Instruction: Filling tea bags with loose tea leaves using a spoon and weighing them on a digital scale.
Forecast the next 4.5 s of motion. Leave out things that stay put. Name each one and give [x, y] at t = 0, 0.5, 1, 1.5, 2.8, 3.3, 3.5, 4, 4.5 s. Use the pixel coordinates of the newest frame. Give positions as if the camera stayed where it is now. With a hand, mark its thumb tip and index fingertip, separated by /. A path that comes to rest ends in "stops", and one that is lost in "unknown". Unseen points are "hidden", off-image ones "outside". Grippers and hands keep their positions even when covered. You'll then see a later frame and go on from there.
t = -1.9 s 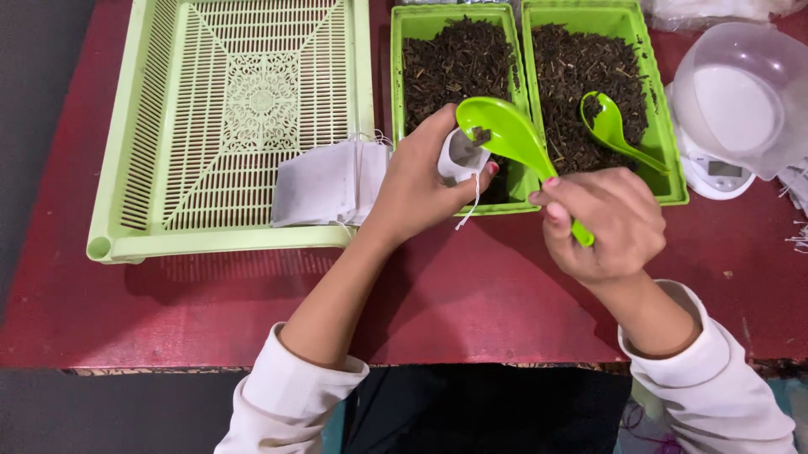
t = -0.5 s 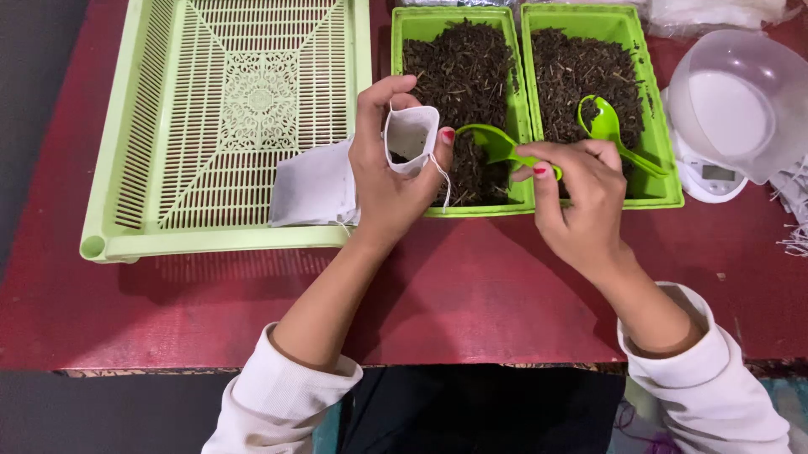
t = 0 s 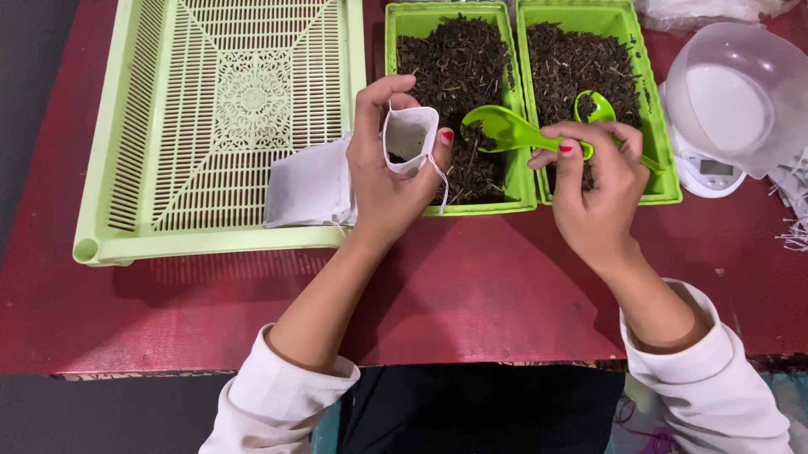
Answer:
green plastic spoon: [518, 131] [521, 118] [530, 119] [556, 124] [497, 104] [498, 126] [505, 122] [526, 109] [555, 104]
white drawstring tea bag: [410, 139] [410, 139] [418, 138] [459, 148] [408, 145] [408, 148] [410, 149] [429, 147] [444, 144]
left hand: [445, 130]/[410, 88] [445, 132]/[409, 90] [452, 135]/[421, 92] [488, 164]/[460, 105] [446, 133]/[401, 96] [446, 132]/[391, 93] [451, 134]/[393, 93] [471, 145]/[419, 91] [479, 156]/[455, 113]
right hand: [566, 140]/[548, 131] [568, 133]/[554, 121] [595, 132]/[579, 126] [639, 184]/[612, 150] [514, 153]/[497, 130] [532, 140]/[507, 126] [550, 135]/[524, 124] [582, 125]/[554, 113] [628, 151]/[600, 124]

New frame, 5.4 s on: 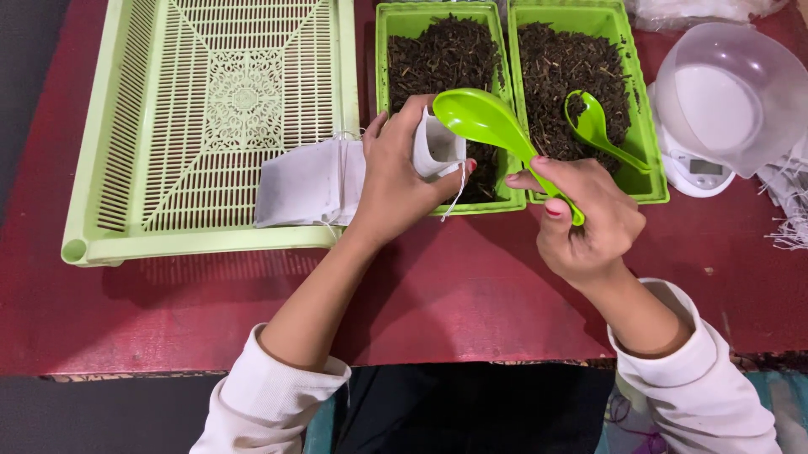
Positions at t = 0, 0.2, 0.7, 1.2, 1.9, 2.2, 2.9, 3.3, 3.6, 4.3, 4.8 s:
green plastic spoon: [499, 131] [525, 105] [501, 65] [489, 61] [505, 97] [509, 87] [505, 116] [518, 104] [535, 99] [521, 99] [516, 102]
white drawstring tea bag: [437, 149] [420, 137] [404, 132] [409, 136] [411, 136] [411, 134] [411, 135] [414, 137] [437, 148] stops
left hand: [471, 167]/[445, 105] [460, 146]/[433, 97] [443, 128]/[409, 86] [451, 136]/[421, 99] [452, 137]/[424, 99] [452, 136]/[422, 99] [451, 136]/[422, 102] [454, 140]/[431, 104] [472, 160]/[454, 127] [472, 163]/[441, 125] [473, 162]/[441, 125]
right hand: [552, 208]/[531, 162] [570, 194]/[550, 144] [515, 132]/[505, 91] [496, 120]/[488, 83] [563, 103]/[521, 93] [572, 104]/[532, 88] [573, 100]/[528, 107] [599, 94]/[555, 98] [633, 124]/[587, 102] [623, 129]/[582, 106] [601, 154]/[563, 125]

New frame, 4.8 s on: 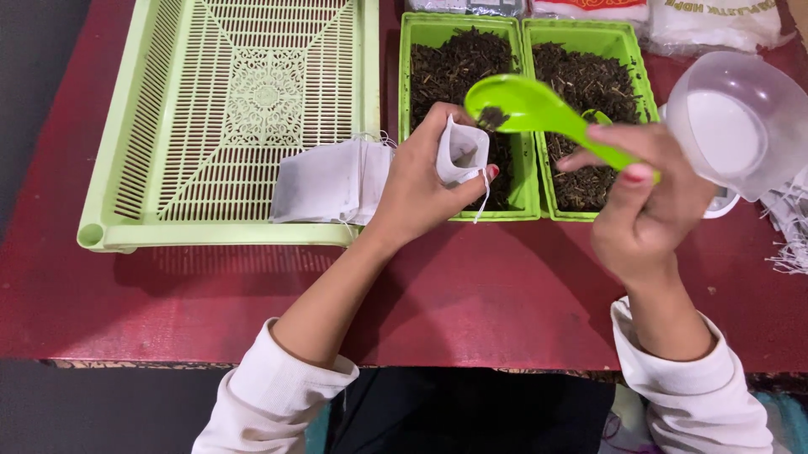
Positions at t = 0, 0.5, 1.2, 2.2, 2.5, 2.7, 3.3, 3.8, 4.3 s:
green plastic spoon: [548, 115] [537, 91] [503, 84] [502, 102] [531, 106] [541, 111] [522, 124] [523, 127] [532, 112]
white drawstring tea bag: [462, 151] [438, 141] [433, 141] [434, 146] [429, 143] [428, 143] [425, 139] [425, 138] [418, 137]
left hand: [496, 171]/[468, 133] [474, 144]/[452, 114] [469, 139]/[446, 112] [468, 144]/[448, 116] [466, 141]/[444, 115] [468, 140]/[444, 108] [465, 139]/[441, 115] [464, 138]/[440, 114] [454, 131]/[433, 115]
right hand: [631, 169]/[591, 140] [569, 168]/[552, 129] [504, 90]/[520, 95] [530, 61]/[526, 90] [586, 85]/[557, 98] [594, 97]/[561, 106] [611, 88]/[570, 101] [599, 90]/[563, 109] [595, 95]/[565, 100]

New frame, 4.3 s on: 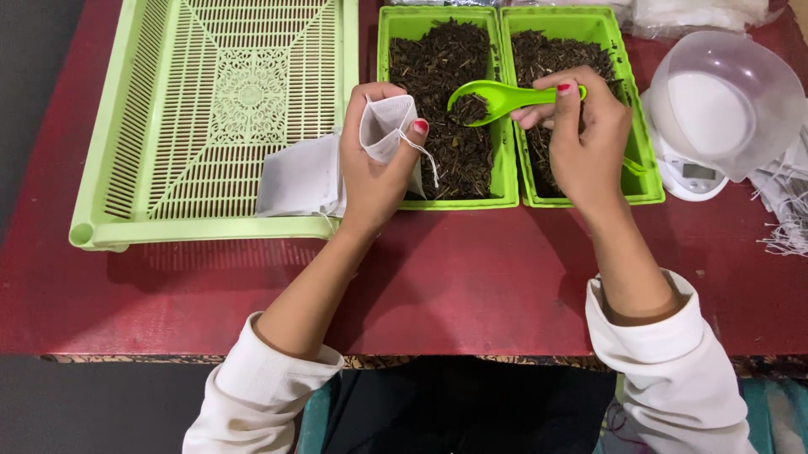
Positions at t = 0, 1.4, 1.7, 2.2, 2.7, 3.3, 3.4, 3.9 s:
green plastic spoon: [505, 100] hidden hidden [499, 73] [508, 78] [505, 78] [506, 76] [521, 76]
white drawstring tea bag: [388, 127] [387, 130] [387, 130] [393, 131] [395, 129] [395, 128] [395, 128] [415, 135]
left hand: [421, 120]/[403, 105] [422, 124]/[401, 108] [422, 124]/[403, 107] [427, 127]/[406, 108] [430, 125]/[409, 106] [431, 123]/[410, 103] [431, 123]/[410, 104] [449, 138]/[426, 107]
right hand: [564, 79]/[538, 86] [428, 38]/[448, 45] [471, 32]/[482, 35] [538, 54]/[517, 62] [562, 67]/[539, 68] [555, 70]/[536, 69] [558, 69]/[538, 68] [603, 67]/[572, 71]

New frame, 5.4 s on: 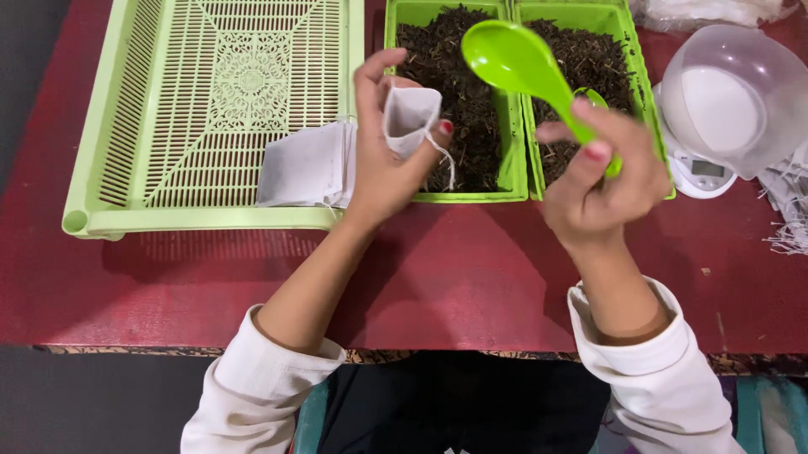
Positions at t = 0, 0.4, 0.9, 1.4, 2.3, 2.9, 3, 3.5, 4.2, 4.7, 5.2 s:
green plastic spoon: [533, 76] [474, 109] [496, 115] stops
white drawstring tea bag: [410, 120] [395, 157] [387, 117] [432, 102] [444, 98] [453, 98] [476, 110] [497, 97] [481, 86] outside [738, 82]
left hand: [449, 122]/[402, 57] [380, 134]/[420, 43] [432, 119]/[313, 31] [425, 154]/[337, 38] [466, 139]/[462, 115] [468, 143]/[471, 120] [456, 134]/[463, 101] [463, 136]/[458, 93] [472, 141]/[468, 119] [466, 136]/[472, 116] [447, 139]/[456, 110]
right hand: [596, 145]/[578, 106] [496, 123]/[503, 125] [428, 190]/[450, 131] [444, 168]/[462, 141] [486, 135]/[489, 115] [497, 129]/[494, 116] [510, 127]/[505, 128] [519, 110]/[510, 102] [492, 123]/[495, 106] outside [725, 109]/[758, 114]

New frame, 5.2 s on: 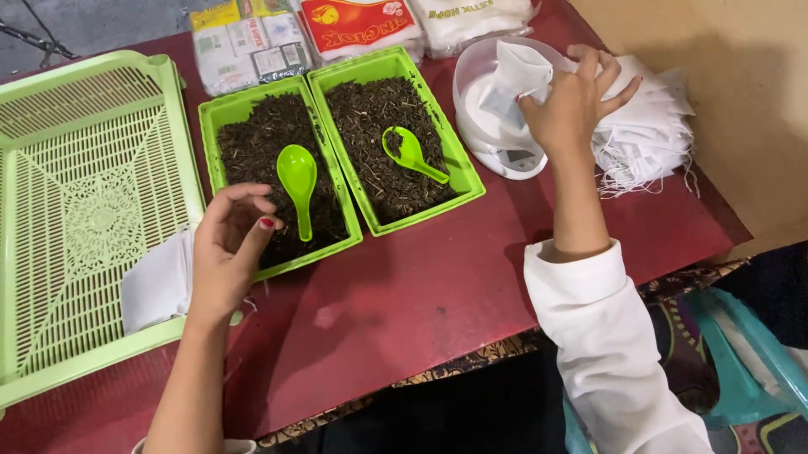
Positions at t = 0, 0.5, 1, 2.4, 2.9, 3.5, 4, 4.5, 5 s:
left hand: [269, 218]/[267, 191] [273, 221]/[274, 201] [251, 227]/[262, 205] [234, 239]/[261, 206] [233, 240]/[258, 206] [231, 244]/[259, 208] [233, 242]/[264, 216] [201, 219]/[253, 213] [246, 214]/[253, 210]
right hand: [520, 101]/[544, 97] [570, 54]/[576, 47] [686, 69]/[678, 70] [538, 163]/[558, 151] [533, 167]/[556, 154] [530, 171]/[548, 171] [575, 136]/[562, 144] [572, 134]/[561, 143] [568, 133]/[559, 142]

